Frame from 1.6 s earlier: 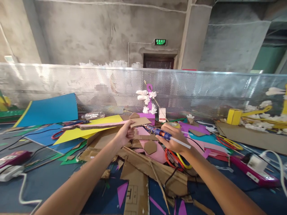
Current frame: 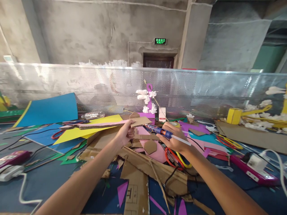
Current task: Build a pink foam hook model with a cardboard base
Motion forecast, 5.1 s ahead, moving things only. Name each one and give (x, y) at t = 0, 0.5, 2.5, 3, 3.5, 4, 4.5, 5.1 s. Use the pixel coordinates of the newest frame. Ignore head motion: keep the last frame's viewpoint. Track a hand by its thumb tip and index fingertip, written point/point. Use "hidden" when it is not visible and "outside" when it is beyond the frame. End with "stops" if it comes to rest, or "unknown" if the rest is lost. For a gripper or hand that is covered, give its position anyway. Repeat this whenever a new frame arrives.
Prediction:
blue hot glue gun: (161, 131) (161, 130) (168, 136) hidden hidden hidden hidden hidden
cardboard hexagon: (150, 147) (150, 147) (150, 147) (150, 147) (149, 141) (153, 133) (148, 134) (148, 133)
left hand: (135, 121)/(129, 126) (134, 121)/(127, 127) (134, 123)/(128, 128) (134, 123)/(128, 128) (135, 124)/(128, 128) (140, 126)/(134, 131) (143, 128)/(136, 133) (143, 128)/(138, 133)
right hand: (158, 134)/(165, 136) (159, 133)/(165, 135) (171, 140)/(177, 140) (151, 149)/(153, 140) (154, 140)/(146, 137) (150, 143)/(150, 119) (149, 142)/(145, 122) (147, 140)/(145, 121)

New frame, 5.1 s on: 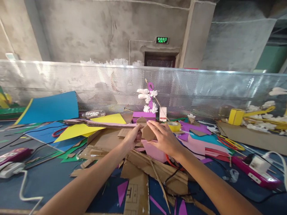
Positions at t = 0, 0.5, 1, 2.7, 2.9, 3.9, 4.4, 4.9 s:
pink foam hook model with cardboard base: (119, 125) (120, 125) (123, 119) (113, 131) (117, 140) (117, 119) (128, 120) (140, 122)
cardboard hexagon: (148, 132) (146, 130) (161, 124) (158, 123) (158, 123) (155, 119) (151, 125) (152, 125)
left hand: (144, 127)/(138, 132) (141, 125)/(136, 131) (148, 123)/(149, 134) unknown
right hand: (148, 140)/(146, 120) (159, 130)/(156, 118) (165, 125)/(165, 126) (159, 131)/(158, 117) (158, 132)/(158, 116) (160, 131)/(163, 112) (161, 127)/(159, 126) (162, 126)/(159, 126)

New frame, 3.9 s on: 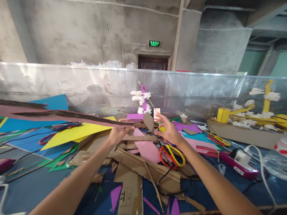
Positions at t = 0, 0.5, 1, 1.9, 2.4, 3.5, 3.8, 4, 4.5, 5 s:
pink foam hook model with cardboard base: (110, 123) (121, 123) (133, 125) (128, 126) (128, 128) (136, 136) (135, 136) (135, 133) (155, 115) (155, 116)
cardboard hexagon: (148, 121) (144, 127) (146, 127) (143, 129) (144, 127) (147, 122) (147, 122) (149, 120) (170, 108) (170, 108)
flat cardboard strip with wide end: (137, 138) (137, 138) (137, 138) (137, 138) (137, 138) (137, 138) (137, 138) (137, 138) (137, 138) (131, 139)
left hand: (134, 127)/(132, 125) (138, 131)/(139, 122) (140, 138)/(140, 124) (144, 141)/(148, 126) (143, 141)/(146, 123) (140, 134)/(148, 122) (141, 135)/(148, 123) (140, 134)/(146, 121) (128, 134)/(127, 129) (124, 133)/(121, 133)
right hand: (153, 133)/(156, 114) (153, 129)/(151, 128) (155, 127)/(152, 128) (152, 130)/(149, 130) (153, 128)/(151, 128) (153, 127)/(151, 124) (153, 127)/(151, 124) (155, 125)/(155, 124) (174, 115)/(174, 116) (174, 115)/(174, 116)

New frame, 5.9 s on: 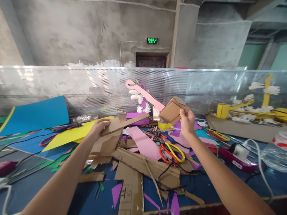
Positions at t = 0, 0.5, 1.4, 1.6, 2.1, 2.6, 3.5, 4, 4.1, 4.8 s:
large cardboard sheet: (106, 145) (106, 145) (106, 145) (94, 144) (95, 144) (103, 132) (104, 141) stops
long creased cardboard piece: (148, 167) (148, 167) (148, 167) (148, 167) (148, 167) (148, 167) (134, 167) (125, 123) (127, 123) (131, 132)
printed cardboard scrap: (130, 189) (130, 189) (130, 189) (130, 189) (130, 189) (130, 189) (118, 197) (131, 135) (135, 132) hidden
flat cardboard strip with wide end: (123, 123) (132, 131) (138, 132) stops
left hand: (112, 123)/(111, 120) (121, 128)/(122, 123) (120, 139)/(121, 136) (119, 137)/(122, 133) (116, 132)/(118, 131) (113, 127)/(116, 124) (127, 165)/(142, 148) (124, 119)/(127, 118) (125, 122)/(129, 119) outside/(176, 203)

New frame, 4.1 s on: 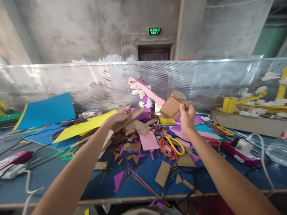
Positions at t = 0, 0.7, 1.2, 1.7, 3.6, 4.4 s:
large cardboard sheet: (104, 134) (104, 134) (104, 134) (104, 134) (107, 128) (111, 117)
long creased cardboard piece: (128, 118) (131, 126) stops
left hand: (126, 116)/(130, 114) (162, 211)/(172, 191) (156, 167)/(158, 172) (158, 204)/(172, 206) (121, 124)/(121, 123) (116, 118)/(123, 114)

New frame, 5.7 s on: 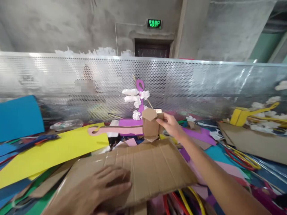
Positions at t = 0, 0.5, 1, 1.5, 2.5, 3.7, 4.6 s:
pink foam hook model with cardboard base: (138, 130) (130, 129) (145, 147) (152, 155) (154, 157) (181, 124) (210, 126)
cardboard hexagon: (149, 114) (145, 113) (160, 129) (169, 136) (170, 136) (206, 113) (235, 115)
large cardboard sheet: (128, 176) (124, 175) (121, 175) (126, 174) (123, 168) (119, 163) (111, 171)
right hand: (156, 120)/(155, 118) (150, 118)/(151, 118) (167, 133)/(167, 133) (181, 142)/(179, 141) (182, 144)/(179, 140) (214, 128)/(211, 126) (243, 130)/(245, 128)

